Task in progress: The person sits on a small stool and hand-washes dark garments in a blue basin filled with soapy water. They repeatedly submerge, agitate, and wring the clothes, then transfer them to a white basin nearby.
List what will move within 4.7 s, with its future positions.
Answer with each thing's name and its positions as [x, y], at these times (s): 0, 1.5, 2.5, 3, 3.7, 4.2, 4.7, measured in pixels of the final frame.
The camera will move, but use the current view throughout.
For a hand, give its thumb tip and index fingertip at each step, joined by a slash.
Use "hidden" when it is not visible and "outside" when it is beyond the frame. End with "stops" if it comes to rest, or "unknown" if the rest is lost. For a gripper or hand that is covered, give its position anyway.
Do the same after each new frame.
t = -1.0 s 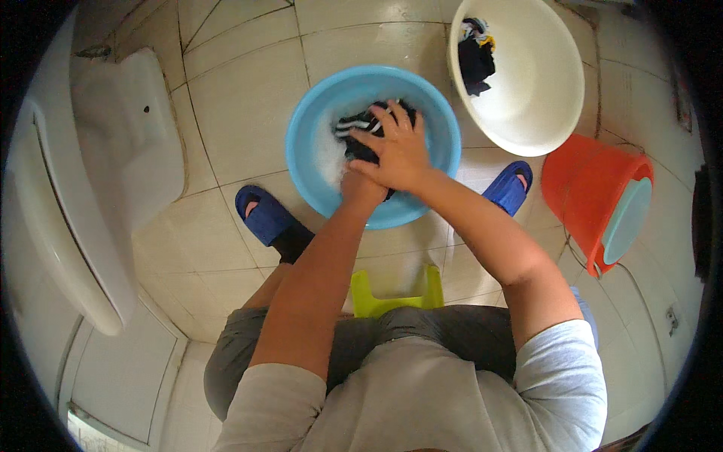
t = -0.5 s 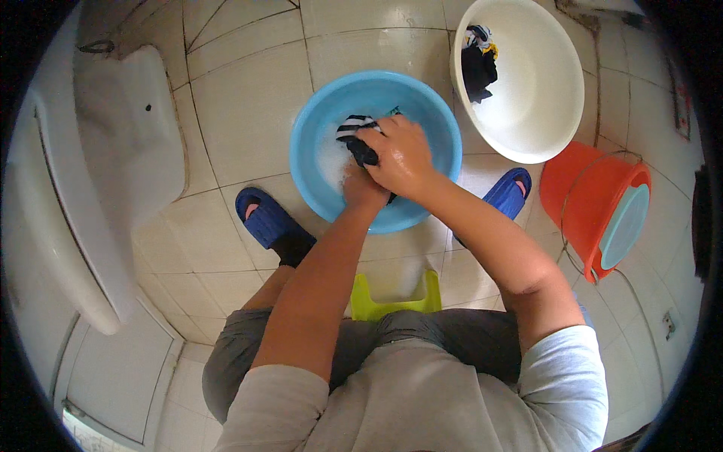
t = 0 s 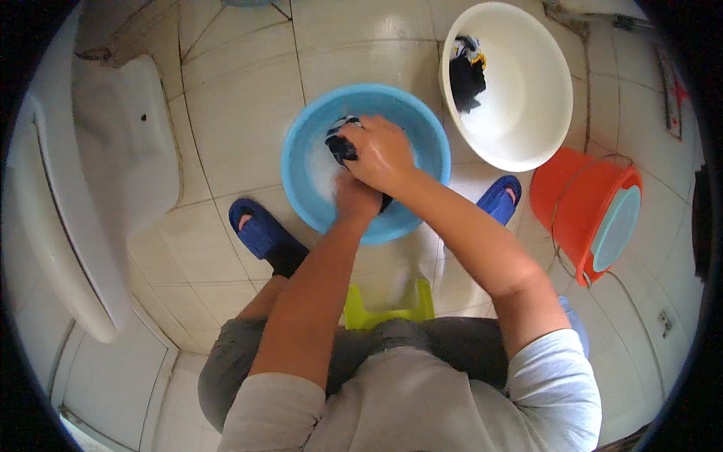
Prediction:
black garment with white stripes: [355, 149] [366, 140] [357, 145] [361, 146] [357, 148] [359, 141] [383, 169]
left hand: [378, 179]/[365, 163] [368, 194]/[356, 173] [380, 179]/[367, 172] [382, 179]/[368, 165] [383, 181]/[362, 175] [383, 182]/[364, 169] [387, 204]/[353, 146]
right hand: [347, 161]/[346, 137] [351, 157]/[350, 119] [343, 147]/[344, 122] [334, 145]/[341, 114] [338, 142]/[346, 121] [348, 159]/[360, 133] [395, 183]/[379, 151]

